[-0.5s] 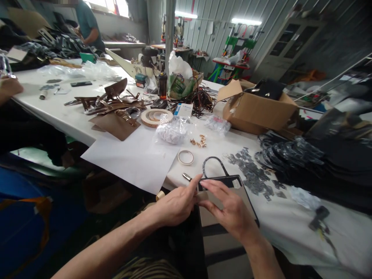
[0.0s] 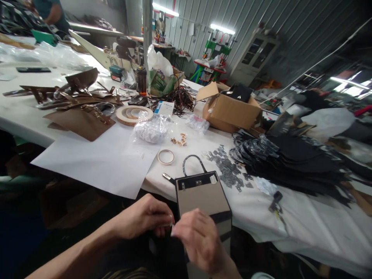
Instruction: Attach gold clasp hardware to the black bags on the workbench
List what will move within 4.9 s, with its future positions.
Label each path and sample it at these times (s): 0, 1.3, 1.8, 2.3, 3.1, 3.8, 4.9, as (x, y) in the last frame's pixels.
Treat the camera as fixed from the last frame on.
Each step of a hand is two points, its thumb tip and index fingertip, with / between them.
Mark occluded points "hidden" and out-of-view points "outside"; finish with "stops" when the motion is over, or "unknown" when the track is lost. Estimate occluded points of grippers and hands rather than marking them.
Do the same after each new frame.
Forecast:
black bag panel with tan lining: (205, 213) (205, 213) (205, 213) (205, 213) (205, 213) (210, 218) hidden
beige tape strip: (170, 225) (166, 209) (170, 204) (164, 210) (153, 219) (128, 195) hidden
left hand: (170, 212)/(169, 220) (163, 207)/(165, 185) (167, 206)/(171, 181) unknown
right hand: (181, 231)/(174, 234) (197, 177)/(194, 177) (199, 187)/(199, 177) (175, 216)/(168, 216) (187, 187)/(187, 187) (189, 183)/(189, 184) unknown

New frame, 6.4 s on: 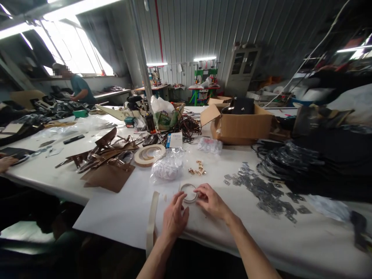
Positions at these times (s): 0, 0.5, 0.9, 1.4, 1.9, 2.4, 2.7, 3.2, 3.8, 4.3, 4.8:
gold turn-lock clasp: hidden hidden hidden hidden hidden hidden (213, 177) (227, 211) (224, 209) (224, 213) (226, 214)
left hand: (185, 210)/(187, 197) (192, 202)/(197, 197) (195, 205)/(199, 205) (195, 204)/(200, 204) (196, 203)/(199, 204) (209, 175)/(205, 171) (214, 180)/(216, 180) (226, 216)/(230, 215) (224, 216)/(229, 215) (223, 219)/(229, 220) (227, 222)/(230, 224)
right hand: (198, 200)/(194, 193) (201, 201)/(200, 203) (205, 208)/(201, 207) (201, 205)/(199, 207) (195, 219)/(192, 224) (223, 208)/(222, 208) (229, 207)/(228, 205) (231, 207)/(229, 204) (227, 208)/(226, 205) (226, 211)/(229, 206) (229, 217)/(224, 213)

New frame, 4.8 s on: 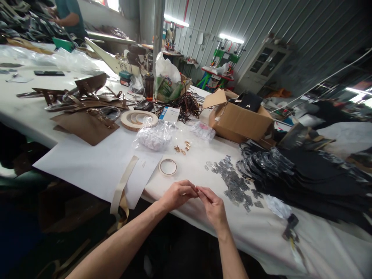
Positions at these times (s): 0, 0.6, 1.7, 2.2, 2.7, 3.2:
gold turn-lock clasp: (197, 190) (199, 193) (205, 230) (207, 239) (205, 247) (204, 255)
left hand: (196, 196)/(198, 198) (195, 193)/(200, 187) (205, 242)/(211, 225) (209, 251)/(213, 228) (204, 258)/(209, 240) (205, 269)/(212, 255)
right hand: (199, 193)/(196, 189) (202, 194)/(200, 191) (198, 238)/(199, 227) (201, 252)/(204, 248) (213, 254)/(213, 250) (212, 266)/(210, 267)

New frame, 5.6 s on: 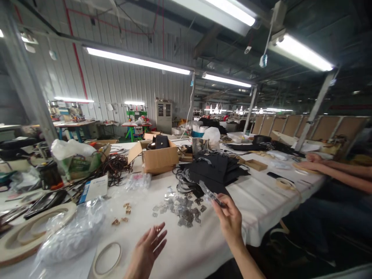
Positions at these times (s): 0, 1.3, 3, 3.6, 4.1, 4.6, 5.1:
black bag panel with wrapped handle: (212, 177) (207, 170) outside outside outside outside outside
gold turn-lock clasp: hidden hidden hidden (164, 274) (163, 253) stops
left hand: (159, 222)/(161, 224) (191, 168)/(193, 169) outside outside outside outside (154, 278)/(148, 267)
right hand: (214, 203)/(217, 205) (232, 177)/(233, 180) unknown

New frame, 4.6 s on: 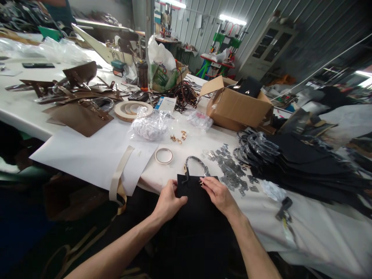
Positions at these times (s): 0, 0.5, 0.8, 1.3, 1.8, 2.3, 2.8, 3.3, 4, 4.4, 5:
black bag panel with wrapped handle: (201, 223) (203, 219) (203, 218) (203, 219) (201, 219) (201, 208) (198, 193) (197, 193) (201, 218) stops
small gold fitting: hidden hidden hidden hidden hidden hidden hidden (180, 138) (186, 176) stops
left hand: (188, 198)/(182, 186) (194, 193)/(190, 183) (193, 195)/(191, 182) (193, 194)/(191, 184) (192, 192)/(187, 178) (185, 177)/(182, 179) (187, 173)/(185, 174) (186, 171)/(184, 173) (187, 171)/(181, 177) stops
right hand: (205, 186)/(199, 178) (207, 185)/(199, 180) (205, 183)/(197, 178) (203, 184)/(194, 180) (204, 192)/(192, 180) (203, 191)/(199, 179) (189, 140)/(187, 141) (180, 143)/(178, 143) (190, 186)/(183, 179) (189, 181)/(191, 179) (187, 181)/(189, 179)

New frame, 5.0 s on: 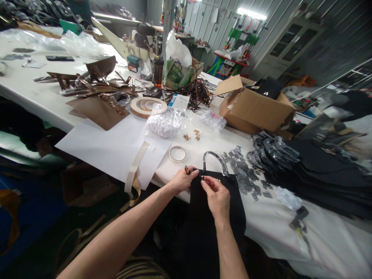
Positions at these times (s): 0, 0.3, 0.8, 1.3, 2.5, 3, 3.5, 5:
black bag panel with wrapped handle: (216, 219) (215, 219) (215, 219) (214, 222) (203, 171) (217, 205) (217, 216) (216, 215)
small gold fitting: hidden hidden hidden hidden (197, 130) (235, 140) (237, 195) (233, 184)
left hand: (201, 171)/(199, 176) (199, 171)/(199, 175) (198, 172)/(199, 176) (198, 173)/(199, 177) (190, 172)/(193, 171) (193, 167)/(189, 153) unknown
right hand: (203, 180)/(203, 178) (202, 181)/(202, 178) (200, 181)/(201, 175) (200, 181)/(198, 178) (197, 129)/(200, 132) (235, 142)/(233, 142) (245, 195)/(233, 190) (235, 187)/(233, 183)

